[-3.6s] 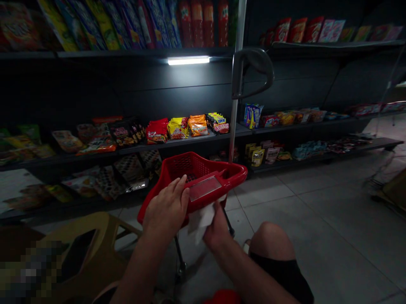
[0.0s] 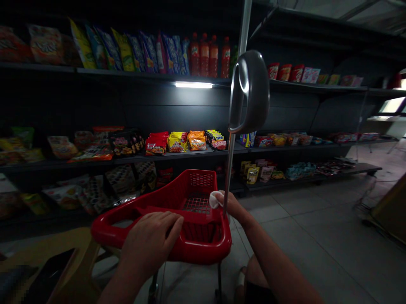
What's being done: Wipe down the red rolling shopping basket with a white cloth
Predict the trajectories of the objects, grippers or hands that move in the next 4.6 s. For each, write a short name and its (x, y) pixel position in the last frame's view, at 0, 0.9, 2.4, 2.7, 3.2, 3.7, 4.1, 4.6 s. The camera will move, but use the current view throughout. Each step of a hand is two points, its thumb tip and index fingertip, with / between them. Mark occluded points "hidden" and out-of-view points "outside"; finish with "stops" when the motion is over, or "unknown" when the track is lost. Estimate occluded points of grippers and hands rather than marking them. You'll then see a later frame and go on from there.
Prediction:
red rolling shopping basket: (187, 215) (189, 211) (185, 214) (183, 212) (188, 207) (185, 209) (191, 201) (192, 201)
white cloth: hidden (206, 225) (217, 204) (236, 190) (172, 228) (208, 225) (198, 217) (201, 216)
left hand: (182, 221)/(181, 224) (167, 213)/(172, 216) (151, 215)/(151, 215) (150, 207)/(151, 216) (153, 215)/(152, 214) (161, 210)/(155, 210) (177, 204)/(168, 206) (181, 204)/(170, 206)

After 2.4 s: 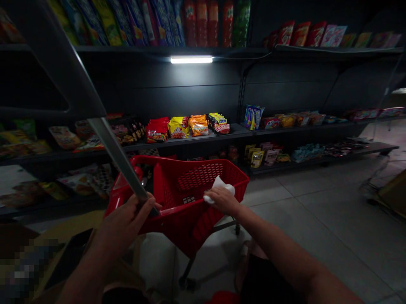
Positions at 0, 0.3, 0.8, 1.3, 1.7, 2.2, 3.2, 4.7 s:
red rolling shopping basket: (187, 198) (186, 197) (190, 192) (187, 193) (193, 185) (193, 186) (191, 190) (191, 191)
white cloth: (220, 187) (240, 173) (176, 211) (212, 207) (201, 201) (204, 199) (215, 201) (189, 226)
left hand: (151, 201)/(153, 200) (151, 193)/(153, 200) (154, 200)/(154, 198) (162, 195)/(157, 195) (178, 189)/(170, 191) (181, 189)/(171, 191) (175, 194)/(163, 197) (176, 191)/(164, 192)
right hand: (208, 202)/(205, 196) (242, 182)/(239, 181) (157, 255)/(146, 238) (212, 209)/(214, 198) (176, 232)/(170, 219) (180, 232)/(173, 222) (205, 211)/(207, 199) (193, 220)/(191, 220)

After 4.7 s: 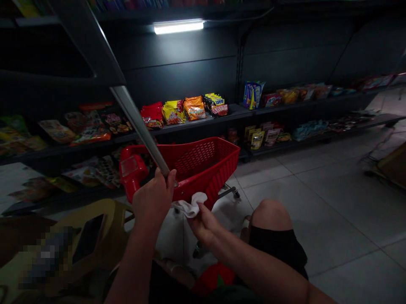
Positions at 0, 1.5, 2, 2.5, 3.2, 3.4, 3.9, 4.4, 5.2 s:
white cloth: (192, 205) (188, 189) (190, 189) (225, 171) (184, 188) (216, 177) (232, 173) (189, 185) (189, 183)
right hand: (195, 200)/(193, 200) (187, 199)/(184, 186) (194, 192)/(190, 182) (228, 173)/(222, 168) (189, 192)/(181, 183) (220, 180)/(213, 174) (233, 176)/(227, 173) (197, 188)/(188, 181) (185, 207)/(176, 202)

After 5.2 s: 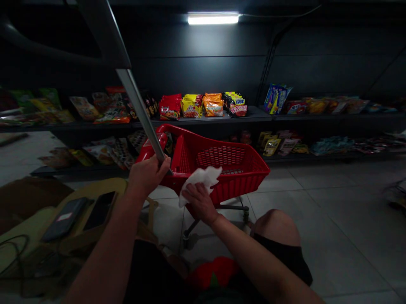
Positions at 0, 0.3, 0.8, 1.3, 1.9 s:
white cloth: (200, 179) (197, 192) (217, 190) (206, 204) (201, 184)
right hand: (193, 202)/(186, 195) (197, 205)/(189, 200) (222, 198)/(213, 193) (209, 210)/(203, 203) (198, 199)/(190, 189)

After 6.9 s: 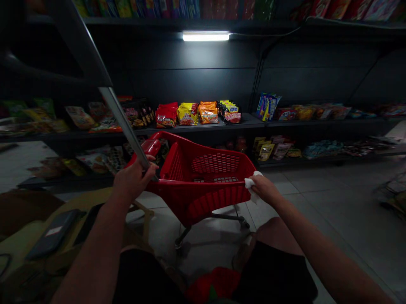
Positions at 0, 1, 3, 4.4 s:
white cloth: (252, 184) (244, 188) (231, 195) hidden
left hand: (154, 167)/(153, 160) (184, 184)/(179, 187) (205, 188)/(200, 190) (204, 189)/(199, 191)
right hand: (253, 187)/(249, 183) (241, 197)/(236, 191) (228, 195)/(234, 189) unknown

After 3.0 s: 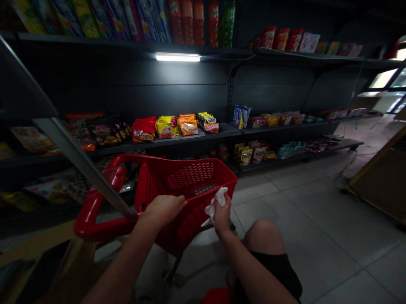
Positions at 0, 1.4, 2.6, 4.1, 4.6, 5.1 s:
white cloth: (215, 205) hidden (226, 208) hidden (198, 236) hidden

